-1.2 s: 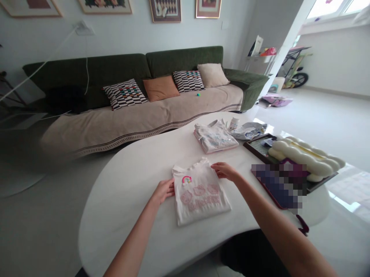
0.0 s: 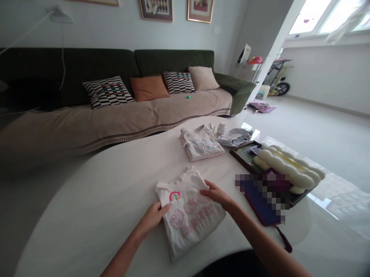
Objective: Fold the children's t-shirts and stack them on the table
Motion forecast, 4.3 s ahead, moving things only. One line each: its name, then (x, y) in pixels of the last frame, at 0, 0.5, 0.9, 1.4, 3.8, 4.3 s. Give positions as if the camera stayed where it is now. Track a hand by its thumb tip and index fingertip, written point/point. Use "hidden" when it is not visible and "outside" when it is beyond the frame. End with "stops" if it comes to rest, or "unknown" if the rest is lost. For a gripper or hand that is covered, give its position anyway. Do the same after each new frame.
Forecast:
white t-shirt with rainbow and pink print: (190, 212) (198, 232) (198, 227) (204, 123) (179, 134) outside
pink t-shirt: hidden hidden hidden hidden (195, 130) (74, 211)
white t-shirt with pale gray print: (201, 142) (201, 142) (201, 142) (201, 142) (179, 136) hidden
left hand: (172, 204)/(173, 207) (178, 225)/(186, 219) (173, 215)/(193, 218) (187, 124)/(180, 119) (115, 234)/(121, 223) (46, 259)/(55, 250)
right hand: (201, 193)/(197, 185) (208, 216)/(200, 204) (204, 201)/(197, 196) (215, 119)/(214, 120) (182, 134)/(183, 130) (115, 216)/(119, 200)

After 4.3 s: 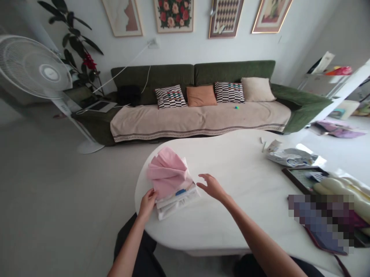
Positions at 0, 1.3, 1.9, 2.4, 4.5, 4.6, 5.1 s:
white t-shirt with rainbow and pink print: (178, 206) (178, 206) (178, 206) (178, 206) (181, 172) (182, 172) (176, 162)
pink t-shirt: (168, 172) (225, 165) (225, 165) (225, 165) (225, 165) (225, 163) (230, 157)
white t-shirt with blue print: (178, 194) (184, 136) (154, 135) (161, 162) (163, 204) stops
white shirt with dark trim: hidden (170, 181) (171, 171) hidden (180, 149) (183, 151) (183, 151)
left hand: (159, 191)/(159, 189) (174, 114)/(171, 117) (145, 105)/(144, 111) (155, 153)/(155, 154) (173, 156)/(171, 151) (183, 179)/(182, 171) (162, 144)/(166, 145)
right hand: (197, 182)/(197, 174) (191, 193)/(189, 189) (183, 153)/(180, 155) unknown

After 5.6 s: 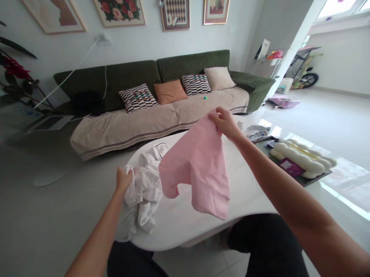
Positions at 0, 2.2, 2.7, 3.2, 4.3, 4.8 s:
pink t-shirt: (199, 168) (216, 178) (219, 187) (212, 171) (213, 179) (224, 177)
left hand: (135, 165)/(128, 160) (203, 198)/(200, 186) (201, 174)/(196, 166) unknown
right hand: (210, 114)/(211, 118) (257, 192)/(251, 180) (235, 179)/(229, 171) (220, 166)/(217, 154) (200, 237)/(195, 233) (229, 217)/(233, 222)

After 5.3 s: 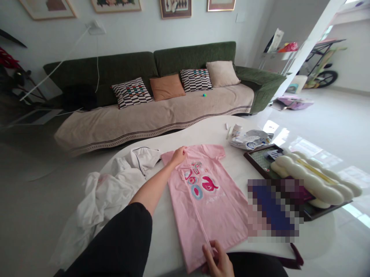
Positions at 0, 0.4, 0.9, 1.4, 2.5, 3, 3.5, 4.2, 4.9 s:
pink t-shirt: (205, 200) (204, 202) (205, 198) (203, 201) (196, 205) stops
left hand: (184, 152)/(185, 148) (167, 156)/(166, 158) (185, 170)/(181, 161) (184, 174)/(178, 161) (178, 156)/(181, 158) (176, 157)/(178, 156) (176, 163)/(176, 161) (182, 169)/(189, 164) (184, 177)/(188, 171)
right hand: (205, 246)/(205, 250) (207, 249)/(207, 251) (172, 221)/(175, 201) (208, 249)/(203, 238) (202, 187)/(197, 174) (242, 248)/(228, 235) (235, 250)/(222, 235) (236, 254)/(222, 235) (235, 253)/(222, 234)

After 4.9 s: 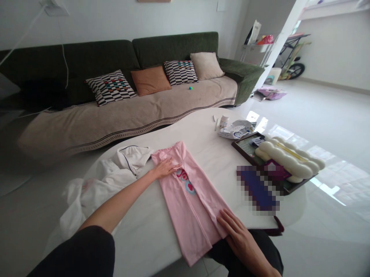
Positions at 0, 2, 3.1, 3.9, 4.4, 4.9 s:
pink t-shirt: (191, 197) (192, 209) (189, 182) (183, 182) (185, 177) (190, 179)
left hand: (177, 172)/(181, 165) (173, 242)/(176, 235) (168, 164)/(164, 160) (183, 208)/(187, 199) (179, 214)/(183, 205) (168, 183)/(168, 183)
right hand: (229, 234)/(217, 220) (230, 218)/(227, 216) (198, 160)/(198, 153) (223, 167)/(214, 163) (204, 191)/(196, 189) (209, 182)/(211, 179)

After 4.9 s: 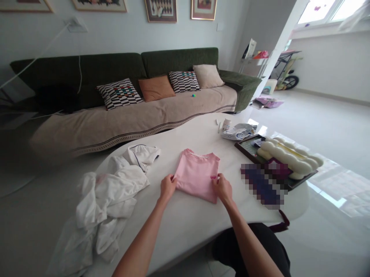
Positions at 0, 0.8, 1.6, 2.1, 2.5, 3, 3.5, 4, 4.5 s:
white t-shirt with rainbow and pink print: (109, 189) (109, 189) (109, 189) (109, 189) (109, 189) (109, 189) (109, 189) (111, 191) (146, 210)
pink t-shirt: (197, 175) (201, 184) (201, 184) (198, 179) (203, 169) (205, 140) stops
left hand: (176, 179)/(176, 179) (177, 163)/(178, 162) (182, 166)/(180, 158) (190, 189)/(183, 172) (196, 192)/(192, 177) (200, 165)/(196, 154) (165, 223)/(165, 204) (100, 196)/(96, 194) (188, 221)/(189, 192)
right hand: (215, 178)/(216, 176) (214, 157)/(210, 157) (205, 162)/(204, 155) (201, 193)/(199, 176) (214, 191)/(209, 180) (211, 151)/(208, 146) (197, 153)/(196, 147) (187, 202)/(183, 198) (179, 197)/(172, 190)

